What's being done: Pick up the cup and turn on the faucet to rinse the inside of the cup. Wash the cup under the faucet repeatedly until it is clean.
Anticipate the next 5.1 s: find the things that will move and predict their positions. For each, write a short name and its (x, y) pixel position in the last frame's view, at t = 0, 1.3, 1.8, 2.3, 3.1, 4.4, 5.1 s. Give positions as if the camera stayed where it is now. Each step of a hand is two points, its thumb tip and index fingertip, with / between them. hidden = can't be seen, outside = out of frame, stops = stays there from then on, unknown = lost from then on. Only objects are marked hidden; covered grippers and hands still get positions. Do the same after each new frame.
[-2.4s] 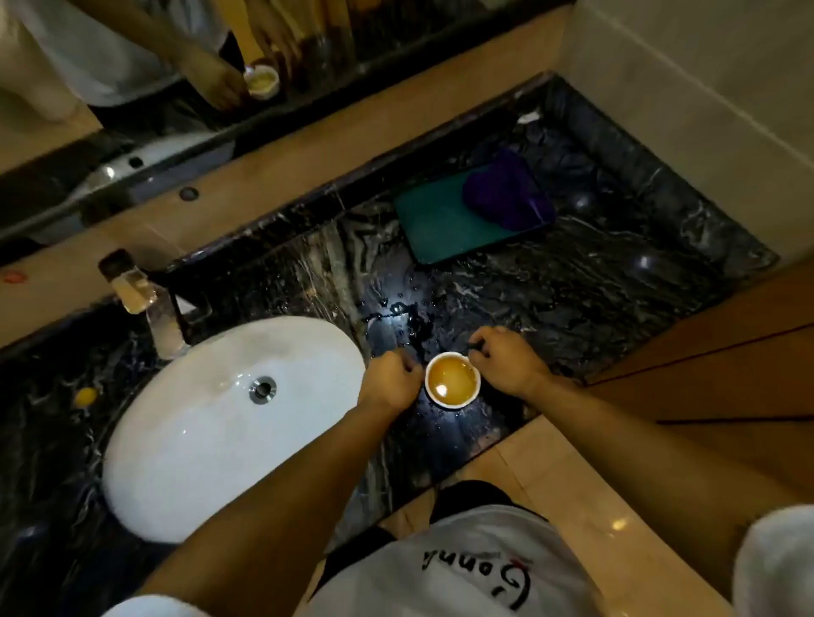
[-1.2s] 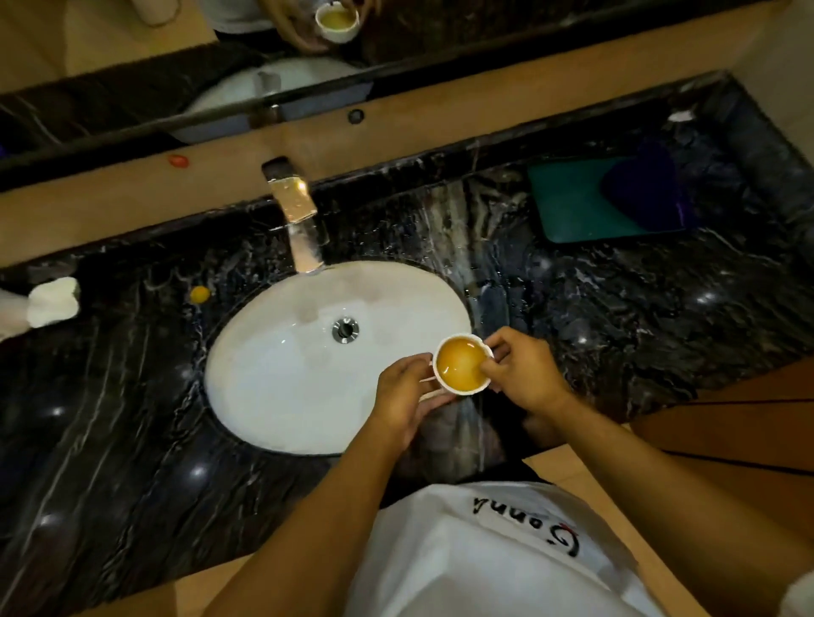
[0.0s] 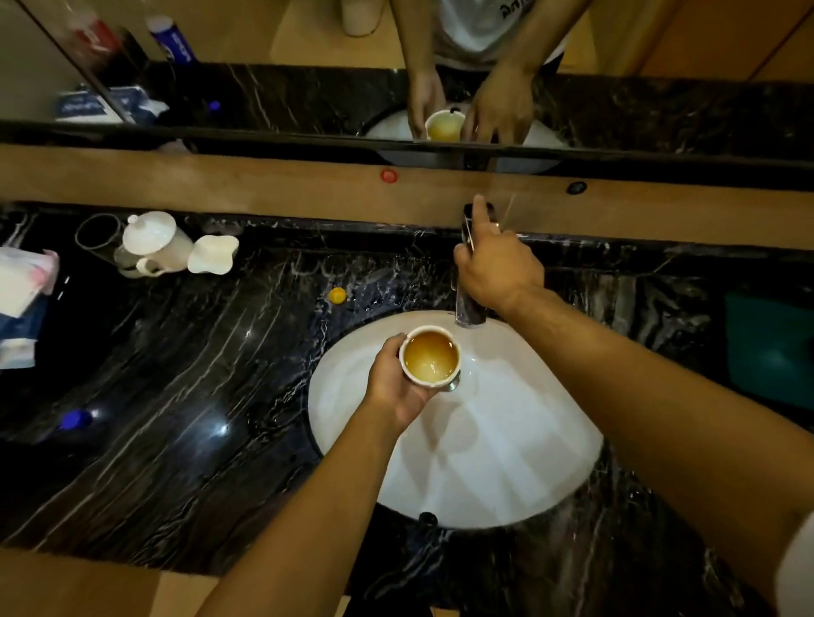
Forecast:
small white cup: (430, 356) (454, 341) (457, 338) (459, 344) (461, 352) (459, 351) (460, 342)
left hand: (410, 339)/(434, 339) (440, 321)/(458, 320) (439, 316)/(462, 318) (450, 333)/(458, 325) (446, 329)/(469, 334) (454, 347)/(459, 333) (454, 353)/(452, 337)
right hand: (461, 242)/(482, 194) (474, 245)/(473, 202) (461, 241)/(469, 206) (492, 331)/(482, 329) (455, 341)/(466, 339) (469, 341)/(460, 336) (481, 348)/(474, 347)

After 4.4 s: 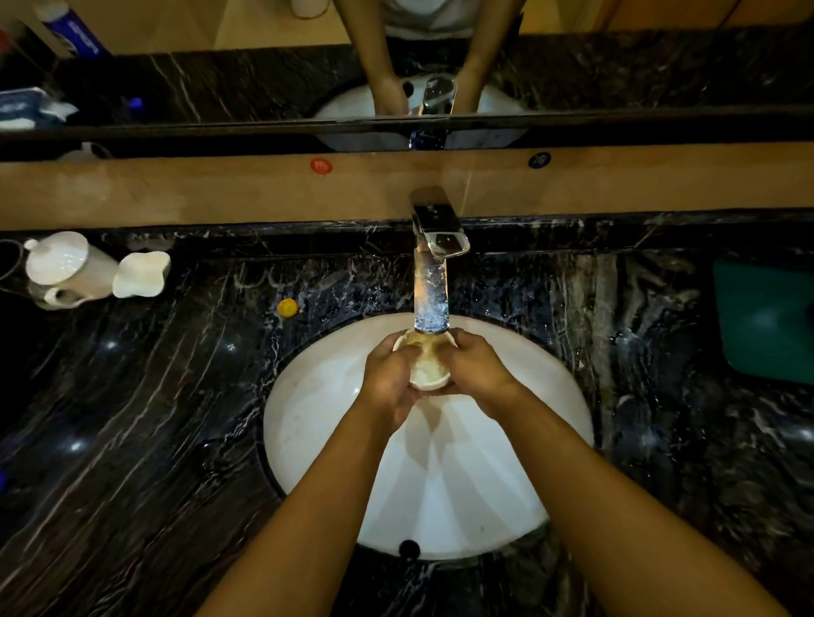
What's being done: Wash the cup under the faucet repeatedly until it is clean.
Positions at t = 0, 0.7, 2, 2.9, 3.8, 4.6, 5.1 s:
small white cup: (426, 359) (426, 348) (421, 362) (424, 358) (434, 350) (430, 376) (430, 363)
right hand: (437, 345)/(428, 340) (451, 352)/(445, 350) (443, 347)/(440, 348) (445, 361)/(441, 346) (447, 356)/(448, 351) (444, 354)/(448, 362) (453, 351)/(442, 337)

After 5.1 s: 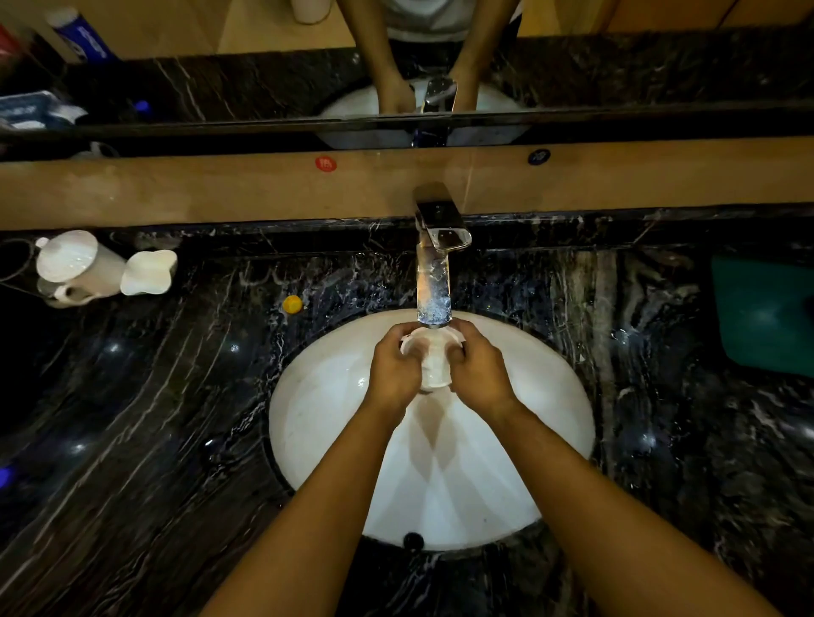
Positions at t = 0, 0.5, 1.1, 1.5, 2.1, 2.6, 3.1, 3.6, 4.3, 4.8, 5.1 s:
left hand: (415, 345)/(426, 331) (407, 351)/(427, 337) (416, 363)/(423, 338) (410, 333)/(413, 336) (407, 332)/(416, 323) (411, 325)/(422, 318) (414, 320)/(424, 312) (422, 341)/(422, 329) (430, 349)/(430, 338) (415, 330)/(418, 328) (417, 319)/(433, 322)
right hand: (455, 345)/(444, 332) (452, 341)/(441, 352) (447, 334)/(451, 352) (438, 362)/(440, 342) (444, 354)/(447, 365) (451, 338)/(453, 369) (444, 359)/(436, 364) (452, 346)/(448, 361) (449, 339)/(449, 344) (446, 337)/(426, 351) (432, 335)/(429, 338)

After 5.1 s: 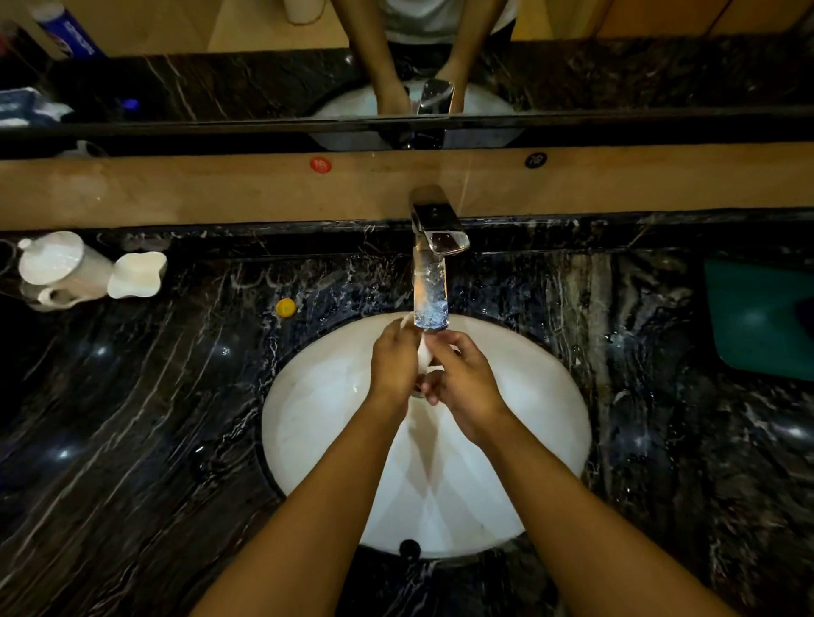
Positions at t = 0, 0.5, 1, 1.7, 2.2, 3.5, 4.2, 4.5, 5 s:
small white cup: (421, 351) (427, 365) (429, 366) (429, 360) (426, 364) (425, 366) (420, 365) stops
left hand: (414, 323)/(429, 326) (421, 327)/(452, 345) (431, 357)/(435, 364) (428, 358)/(433, 360) (418, 332)/(431, 340) (412, 335)/(427, 353) (402, 338)/(414, 360) (403, 340)/(420, 355) (401, 330)/(419, 347)
right hand: (428, 339)/(425, 341) (431, 327)/(433, 342) (430, 335)/(416, 346) (430, 322)/(420, 338) (427, 330)/(416, 331) (429, 334)/(423, 335) (428, 332)/(420, 334) (429, 342)/(411, 346) (428, 333)/(414, 346)

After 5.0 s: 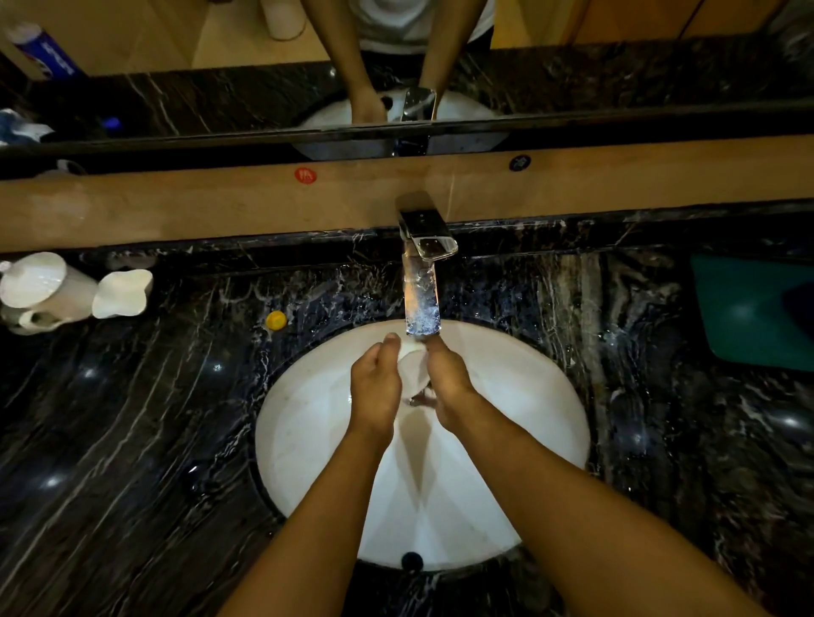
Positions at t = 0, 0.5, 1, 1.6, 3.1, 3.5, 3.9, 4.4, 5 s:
left hand: (394, 338)/(413, 354) (395, 344)/(408, 359) (399, 347)/(403, 351) (421, 362)/(418, 338) (408, 354)/(426, 366) (405, 346)/(423, 353) stops
right hand: (421, 340)/(407, 354) (433, 350)/(421, 343) (421, 352)/(410, 335) (442, 342)/(447, 330) (420, 340)/(404, 357) (409, 336)/(406, 346) (420, 339)/(401, 351) (422, 344)/(408, 350) (428, 335)/(412, 351)

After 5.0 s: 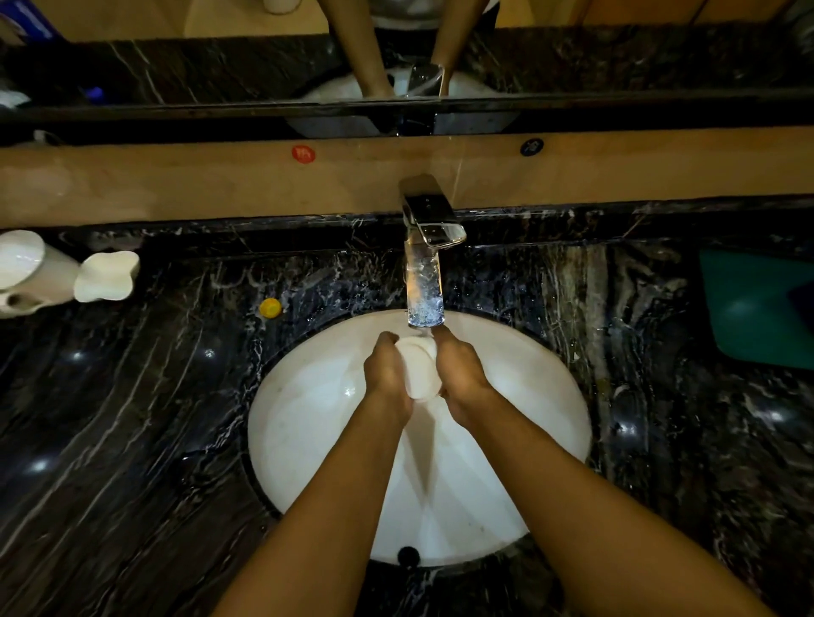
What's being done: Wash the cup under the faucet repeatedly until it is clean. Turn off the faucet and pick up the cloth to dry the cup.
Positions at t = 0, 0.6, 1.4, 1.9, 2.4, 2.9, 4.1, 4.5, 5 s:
small white cup: (418, 368) (420, 352) (407, 358) (391, 351) (387, 385) (381, 419) (677, 410) (689, 416) (639, 472)
purple cloth: outside outside outside outside outside outside outside outside (690, 423)
left hand: (401, 340)/(416, 345) (403, 357)/(414, 347) (400, 355)/(395, 349) (387, 378)/(383, 343) (371, 398)/(385, 365) (358, 425)/(361, 407) (668, 388)/(664, 386) (688, 410)/(669, 386) (656, 424)/(641, 403)
right hand: (429, 327)/(413, 343) (433, 369)/(432, 345) (479, 293)/(459, 312) (455, 241)/(444, 276) (401, 419)/(410, 379) (411, 431)/(410, 406) outside outside (726, 394)/(696, 401)

